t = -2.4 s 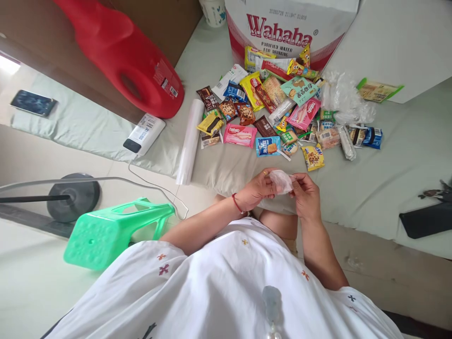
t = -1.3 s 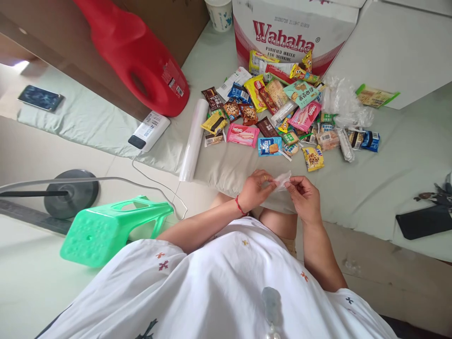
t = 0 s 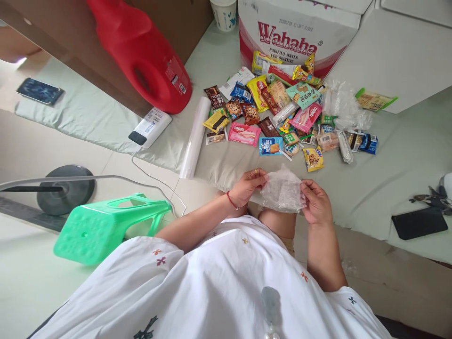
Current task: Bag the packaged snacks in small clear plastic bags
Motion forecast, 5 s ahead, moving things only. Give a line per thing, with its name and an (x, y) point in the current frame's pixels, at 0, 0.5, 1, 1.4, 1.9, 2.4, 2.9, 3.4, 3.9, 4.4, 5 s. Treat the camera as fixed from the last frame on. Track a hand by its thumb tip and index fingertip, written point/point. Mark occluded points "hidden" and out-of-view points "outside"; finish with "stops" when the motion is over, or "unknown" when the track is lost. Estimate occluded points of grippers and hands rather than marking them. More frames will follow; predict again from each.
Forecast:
clear plastic bag: (282, 190) (279, 190) (278, 189) (288, 191) (294, 190) (286, 188) (278, 174) (275, 171) (271, 187) (276, 186) (272, 177)
left hand: (272, 178)/(266, 181) (271, 185)/(268, 187) (260, 171)/(258, 175) (277, 172)/(270, 195) (281, 178)/(273, 179) (270, 158)/(262, 165) (262, 165)/(256, 153) (247, 153)/(237, 143) (260, 155)/(258, 158) (257, 164)/(251, 163) (253, 152)/(244, 167)
right hand: (300, 185)/(300, 184) (293, 182)/(292, 178) (307, 180)/(306, 185) (314, 183)/(310, 188) (331, 182)/(328, 187) (304, 183)/(305, 184) (321, 179)/(312, 177) (291, 172)/(298, 165) (291, 189)/(296, 173) (304, 189)/(305, 188) (299, 185)/(297, 188)

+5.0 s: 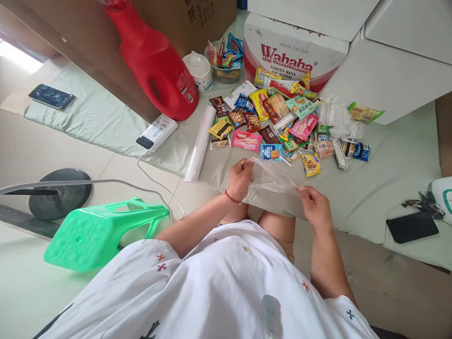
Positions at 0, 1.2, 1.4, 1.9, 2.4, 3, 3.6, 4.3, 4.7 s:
clear plastic bag: (273, 181) (278, 177) (285, 169) (285, 169) (295, 173) (287, 180) (282, 191) (288, 199) (292, 204)
right hand: (299, 189)/(297, 191) (308, 166)/(314, 170) (320, 153)/(323, 157) (306, 171)/(317, 159) (314, 171)/(324, 164) (321, 185)/(317, 183) (316, 190)/(318, 189) (319, 193)/(321, 194) (317, 209)/(330, 189)

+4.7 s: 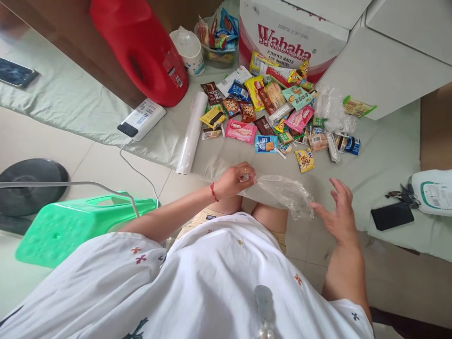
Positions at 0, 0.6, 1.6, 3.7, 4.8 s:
clear plastic bag: (286, 195) (272, 198) (262, 186) (268, 182) (261, 174)
left hand: (258, 181)/(251, 182) (231, 184)/(234, 187) (228, 161)/(233, 153) (255, 168)/(261, 163) (237, 166)/(237, 151)
right hand: (309, 200)/(322, 181) (302, 178)/(302, 177) (293, 169)/(296, 170) (255, 132)/(252, 130) (266, 198)/(264, 202)

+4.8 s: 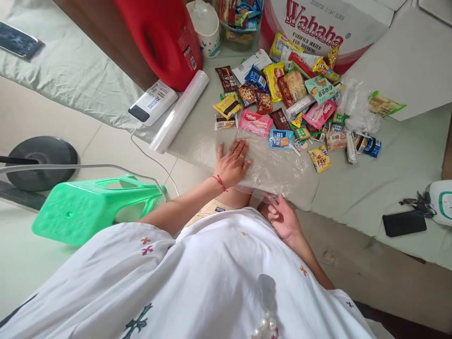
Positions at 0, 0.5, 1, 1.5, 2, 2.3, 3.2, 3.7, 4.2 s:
white and red snack bar: (300, 106) (300, 106) (300, 106) (300, 106) (300, 106) (275, 120) (289, 135) (275, 168) (275, 168)
left hand: (249, 160)/(249, 145) (249, 163)/(250, 147) (256, 168)/(259, 154) (253, 163)/(258, 147) (254, 162)/(257, 147) (253, 163)/(257, 147) (253, 162)/(258, 146) (252, 146)/(257, 133) (258, 144)/(263, 143)
right hand: (278, 196)/(274, 200) (289, 209)/(293, 212) (295, 195)/(298, 194) (309, 130)/(304, 121) (286, 94)/(296, 90) (275, 106)/(291, 105) (290, 149)/(292, 141) (297, 151)/(298, 139) (310, 158)/(309, 149)

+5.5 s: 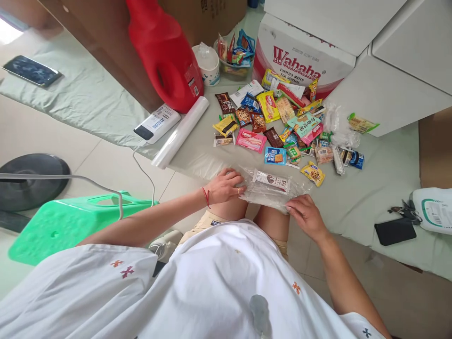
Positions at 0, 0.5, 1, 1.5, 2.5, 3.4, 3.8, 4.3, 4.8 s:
clear plastic bag: (272, 191) (270, 177) (276, 179) (287, 183) (287, 183) (278, 180) (273, 176) (270, 166) (273, 182)
white and red snack bar: (271, 181) (270, 176) (266, 176) (279, 181) (278, 181) (278, 180) (273, 176) (269, 166) (275, 181)
left hand: (243, 193)/(245, 191) (250, 171)/(245, 177) (249, 169)/(247, 170) (266, 175)/(266, 174) (265, 178)/(270, 173) (264, 178)/(269, 177) (264, 171)/(270, 164) (272, 172)/(274, 156) (277, 164)/(280, 163)
right hand: (289, 207)/(283, 207) (289, 173)/(290, 179) (269, 180)/(265, 171) (308, 178)/(311, 169) (313, 183)/(311, 186) (264, 189)/(265, 175) (267, 184)/(269, 170) (275, 166)/(270, 161) (278, 184)/(274, 184)

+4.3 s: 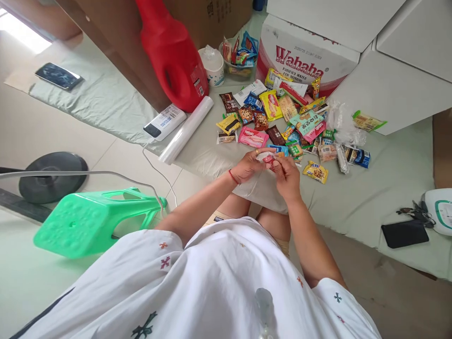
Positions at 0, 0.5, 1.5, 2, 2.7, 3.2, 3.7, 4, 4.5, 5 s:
clear plastic bag: (269, 162) (272, 177) (422, 125) stops
white and red snack bar: (269, 162) (274, 177) (422, 126) stops
clear plastic bag: hidden hidden hidden hidden (315, 167) (287, 179) (288, 178) (281, 179) (282, 185) (282, 195)
left hand: (272, 167)/(274, 153) (276, 160)/(280, 160) (259, 177)/(257, 173) (248, 170)/(253, 172) (290, 175)/(287, 174) (277, 169)/(270, 170) (275, 165)/(268, 166) (282, 174)/(274, 181) (271, 171)/(263, 172) (291, 180)/(279, 185)
right hand: (275, 162)/(270, 158) (277, 179)/(274, 181) (437, 146)/(430, 149) unknown

